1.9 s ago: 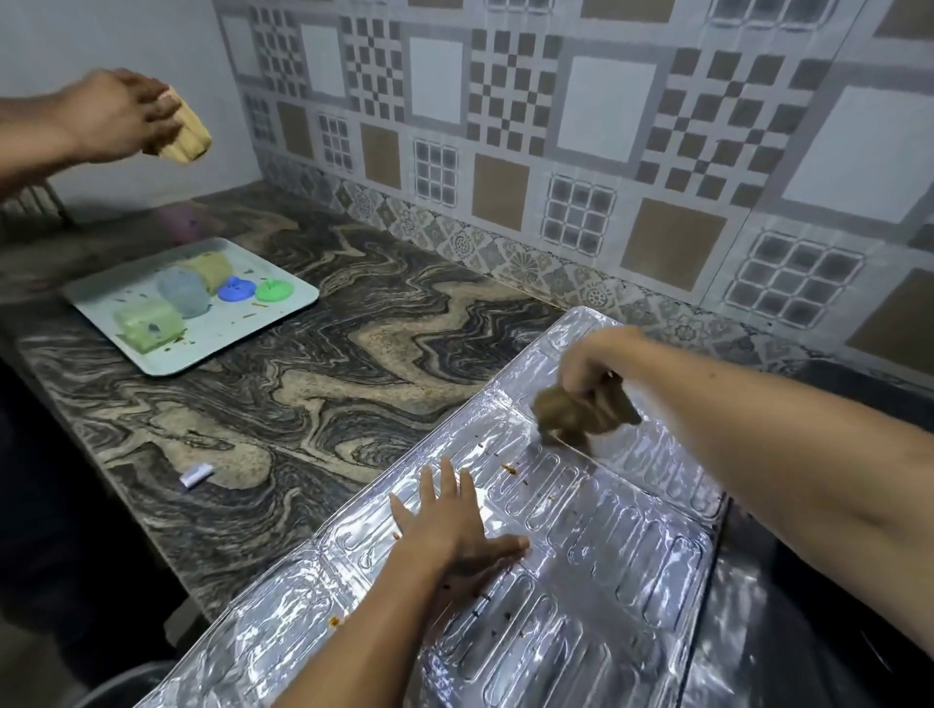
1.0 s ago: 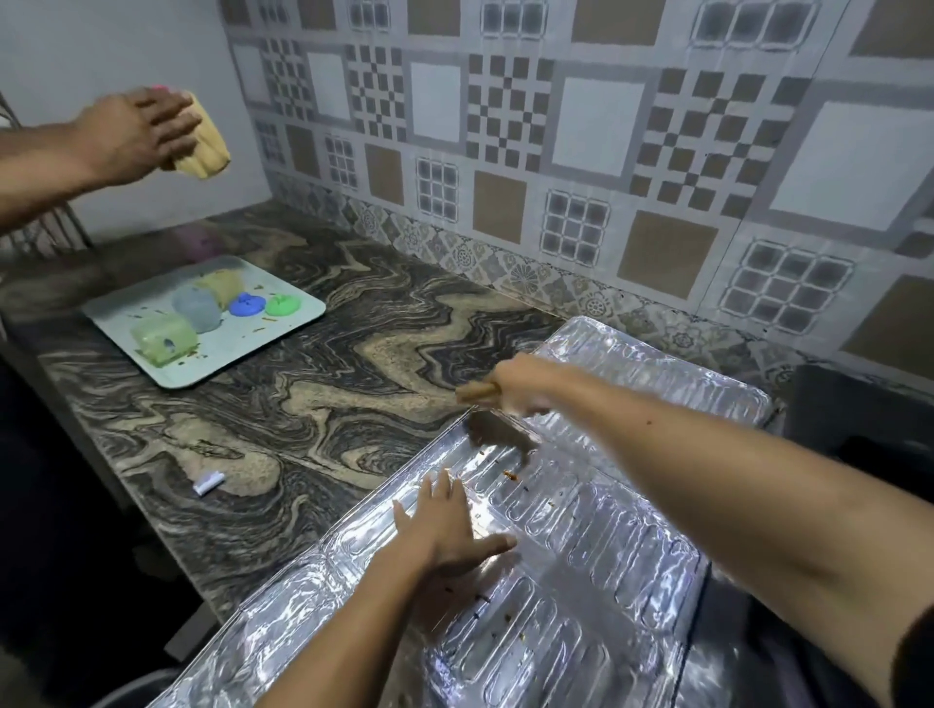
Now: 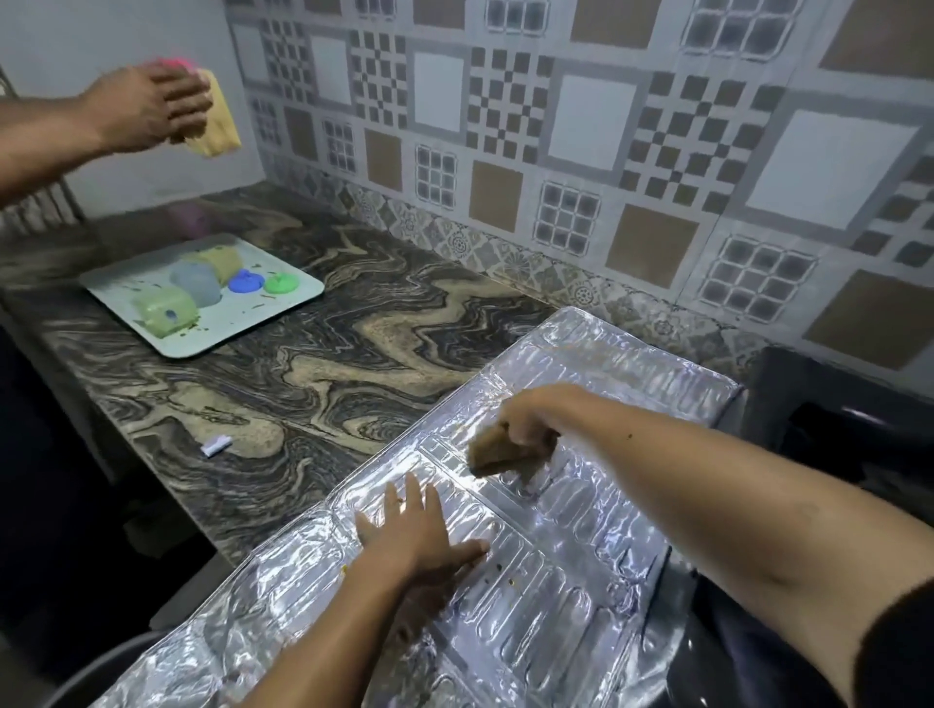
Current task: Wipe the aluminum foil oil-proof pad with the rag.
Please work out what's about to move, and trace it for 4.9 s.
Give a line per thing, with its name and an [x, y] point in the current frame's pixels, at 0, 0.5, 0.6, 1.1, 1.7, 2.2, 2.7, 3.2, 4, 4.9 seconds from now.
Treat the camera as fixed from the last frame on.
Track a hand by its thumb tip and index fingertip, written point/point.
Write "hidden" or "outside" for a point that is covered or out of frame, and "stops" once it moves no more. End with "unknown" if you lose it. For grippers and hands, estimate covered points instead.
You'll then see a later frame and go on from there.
brown rag: [506, 448] [513, 428] [468, 409] [610, 521] [493, 461] [591, 550] [509, 470] [497, 463] [534, 577] [557, 637]
aluminum foil oil-proof pad: [474, 518] [483, 521] [472, 517] [482, 512] [469, 537] [462, 543] [461, 544] [452, 543] [447, 551] [450, 551]
left hand: [485, 541]/[428, 475] [491, 552]/[429, 476] [491, 551]/[430, 476] [496, 545]/[428, 476] [474, 600]/[422, 516] [481, 601]/[423, 514] [449, 609]/[391, 529] [446, 624]/[393, 532] [458, 628]/[400, 532] [456, 641]/[391, 532]
right hand: [527, 436]/[512, 450] [540, 427]/[525, 440] [501, 413]/[471, 415] [594, 483]/[609, 476] [514, 460]/[500, 456] [602, 527]/[591, 524] [509, 450]/[506, 453] [506, 459]/[499, 445] [528, 545]/[527, 519] [542, 587]/[544, 572]

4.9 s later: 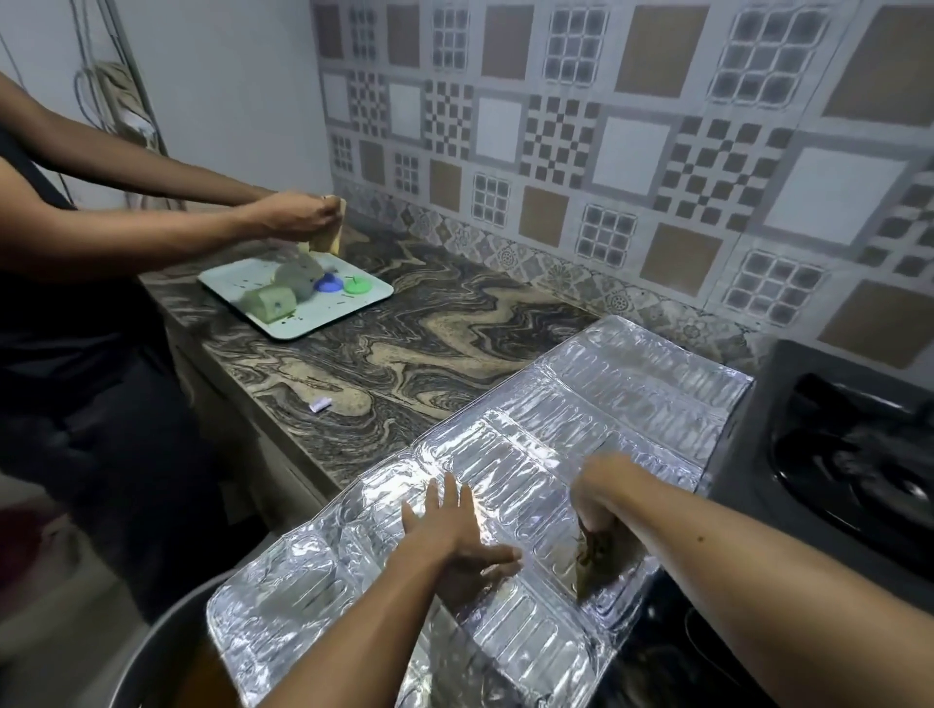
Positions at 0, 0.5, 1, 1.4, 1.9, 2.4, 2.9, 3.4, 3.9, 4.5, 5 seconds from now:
brown rag: [600, 550] [456, 471] [534, 530] [474, 439] [501, 562] [413, 504] [494, 566] [472, 576] [473, 526] [513, 628] [369, 550]
aluminum foil oil-proof pad: [511, 489] [527, 462] [514, 485] [519, 497] [504, 476] [508, 479] [508, 505] [509, 511] [510, 500] [496, 539] [488, 551]
left hand: [518, 552]/[461, 475] [512, 553]/[462, 496] [477, 545]/[431, 466] [441, 555]/[402, 479] [441, 560]/[407, 478] [444, 569]/[417, 496] [375, 510]/[347, 460] [393, 515]/[332, 472] [389, 515]/[350, 477] [351, 543]/[292, 516] [307, 532]/[304, 525]
right hand: [588, 509]/[589, 506] [469, 478]/[457, 474] [555, 513]/[551, 509] [485, 451]/[474, 451] [518, 534]/[524, 546] [430, 509]/[400, 489] [520, 551]/[490, 555] [486, 574]/[450, 559] [482, 538]/[456, 525] [551, 628]/[499, 604] [377, 558]/[350, 525]

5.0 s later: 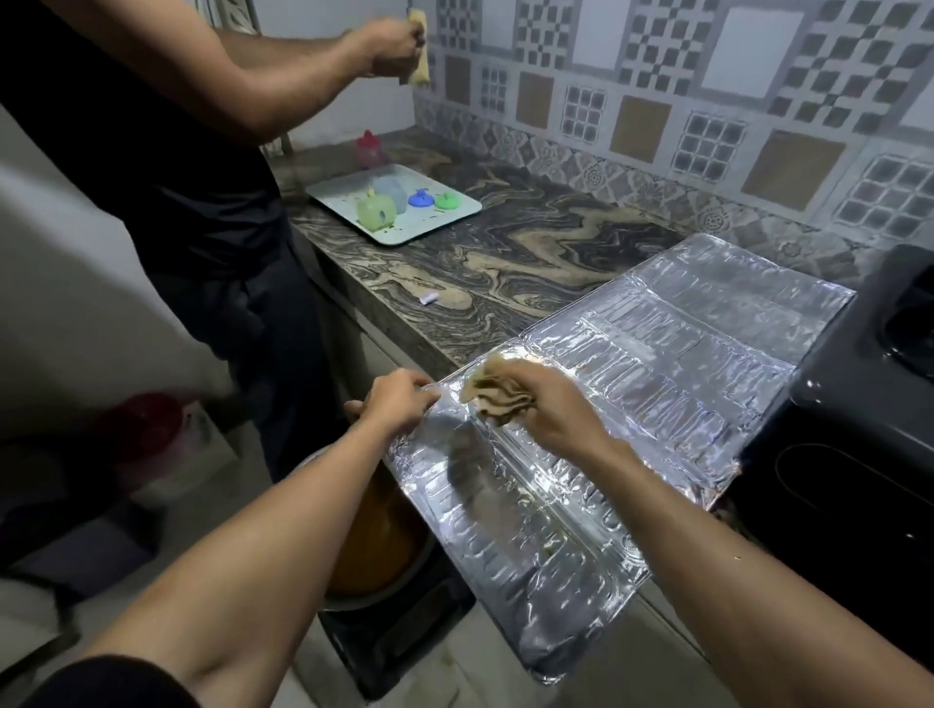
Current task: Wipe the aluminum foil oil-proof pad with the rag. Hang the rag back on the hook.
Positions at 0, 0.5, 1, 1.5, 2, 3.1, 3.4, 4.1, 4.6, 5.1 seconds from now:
brown rag: [498, 393] [584, 567] [546, 556] [566, 462] [661, 606] [764, 488] outside outside hidden outside
aluminum foil oil-proof pad: [598, 401] [594, 405] [598, 410] [605, 406] [608, 413] [649, 382] stops
left hand: [438, 385]/[431, 384] [432, 387]/[437, 389] [427, 390]/[443, 393] [540, 421]/[537, 384] [560, 464]/[556, 407] [651, 437]/[632, 387] outside outside outside outside
right hand: [505, 399]/[482, 373] [588, 544]/[592, 548] [574, 549]/[555, 554] [598, 456]/[579, 469] [698, 645]/[710, 641] [785, 522]/[755, 486] outside unknown

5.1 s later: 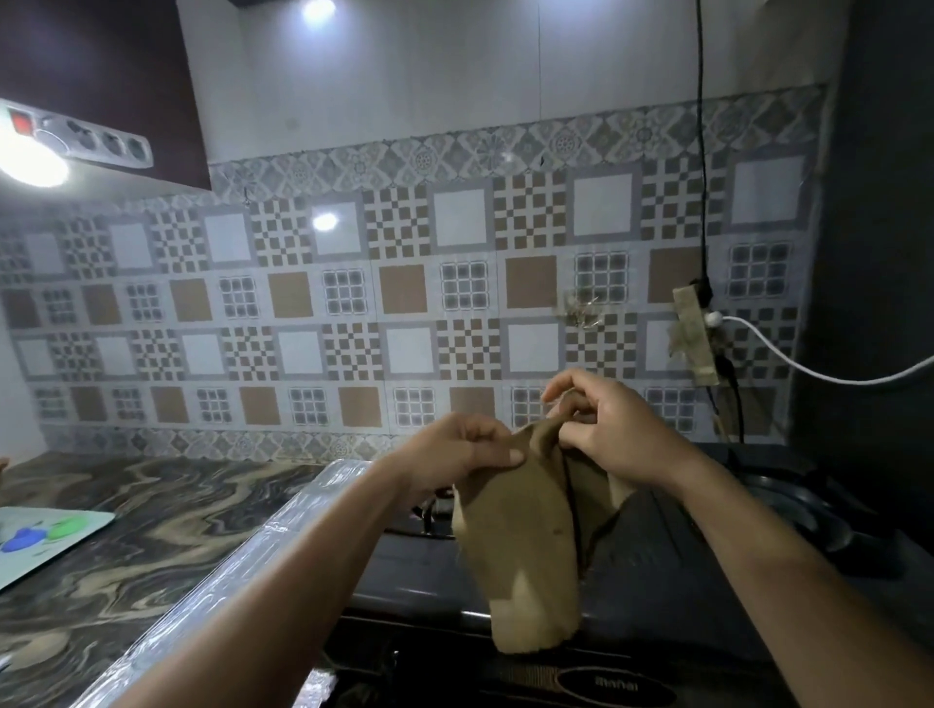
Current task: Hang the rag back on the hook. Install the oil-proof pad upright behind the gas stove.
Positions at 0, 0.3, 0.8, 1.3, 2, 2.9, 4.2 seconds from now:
brown rag: [533, 528] [518, 445] [557, 382] [572, 346] [559, 348] hidden hidden
aluminum foil oil-proof pad: [233, 584] [233, 584] [233, 584] [233, 584] [233, 584] [230, 635] [144, 584]
left hand: [521, 456]/[521, 464] [501, 391]/[508, 402] [540, 345]/[543, 341] [563, 323]/[570, 316] [536, 350]/[547, 334] [162, 622]/[147, 620] [18, 527]/outside
right hand: [552, 427]/[535, 402] [557, 402]/[549, 398] [581, 352]/[566, 352] [593, 324]/[579, 323] [568, 335]/[566, 327] [246, 558]/[246, 552] [208, 438]/[201, 442]

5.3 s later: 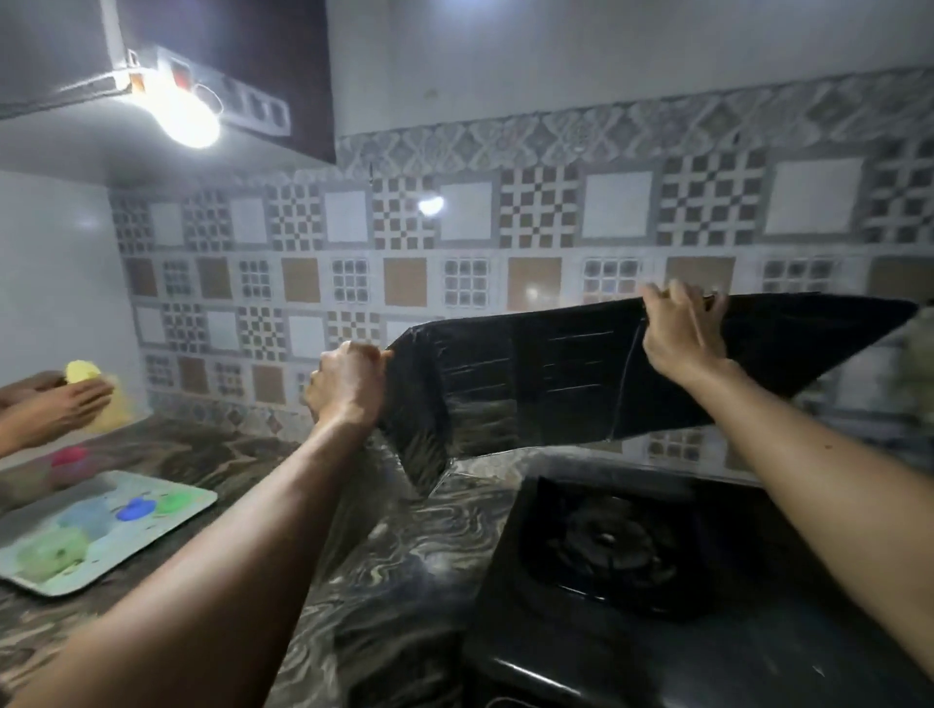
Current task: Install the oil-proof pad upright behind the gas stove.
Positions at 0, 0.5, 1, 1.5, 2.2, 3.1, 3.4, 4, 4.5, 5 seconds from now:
aluminum foil oil-proof pad: [547, 382] [628, 412] [626, 406] [617, 424] [625, 419] [649, 417] [635, 419] [638, 418] stops
left hand: [386, 351]/[383, 360] [500, 361]/[491, 369] [511, 343]/[503, 355] [520, 378]/[502, 392] [490, 407]/[491, 412] [510, 421]/[495, 422] [505, 414]/[501, 415] [494, 444]/[487, 423] [484, 446]/[492, 436] [494, 442]/[483, 435]
right hand: [666, 323]/[649, 301] [742, 369]/[716, 348] [732, 366]/[709, 346] [715, 399]/[703, 384] [724, 384]/[720, 388] [546, 379]/[537, 368] [507, 379]/[500, 388] [514, 369]/[505, 374] [522, 372]/[515, 381] [524, 367]/[514, 368]

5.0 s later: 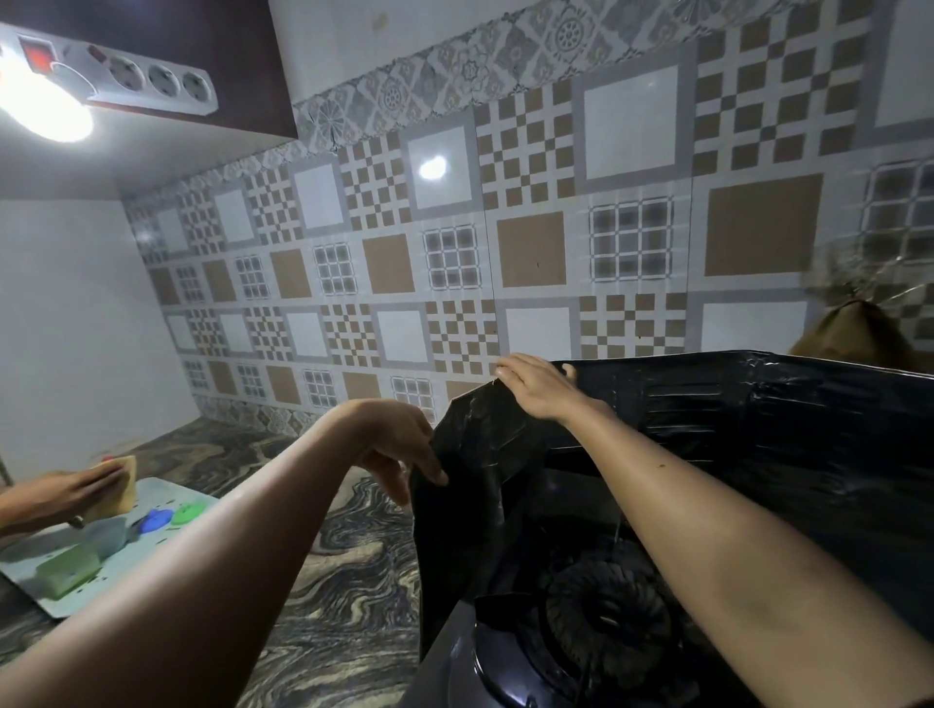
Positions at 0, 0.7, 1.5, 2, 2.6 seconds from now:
left hand: [435, 482]/[434, 466] [642, 356]/[634, 333] [727, 349]/[737, 346] [725, 345]/[736, 341] [734, 359]/[731, 339]
right hand: [502, 366]/[496, 365] [771, 345]/[770, 343] [785, 347]/[795, 357] [891, 345]/[885, 362] [875, 365]/[888, 345]

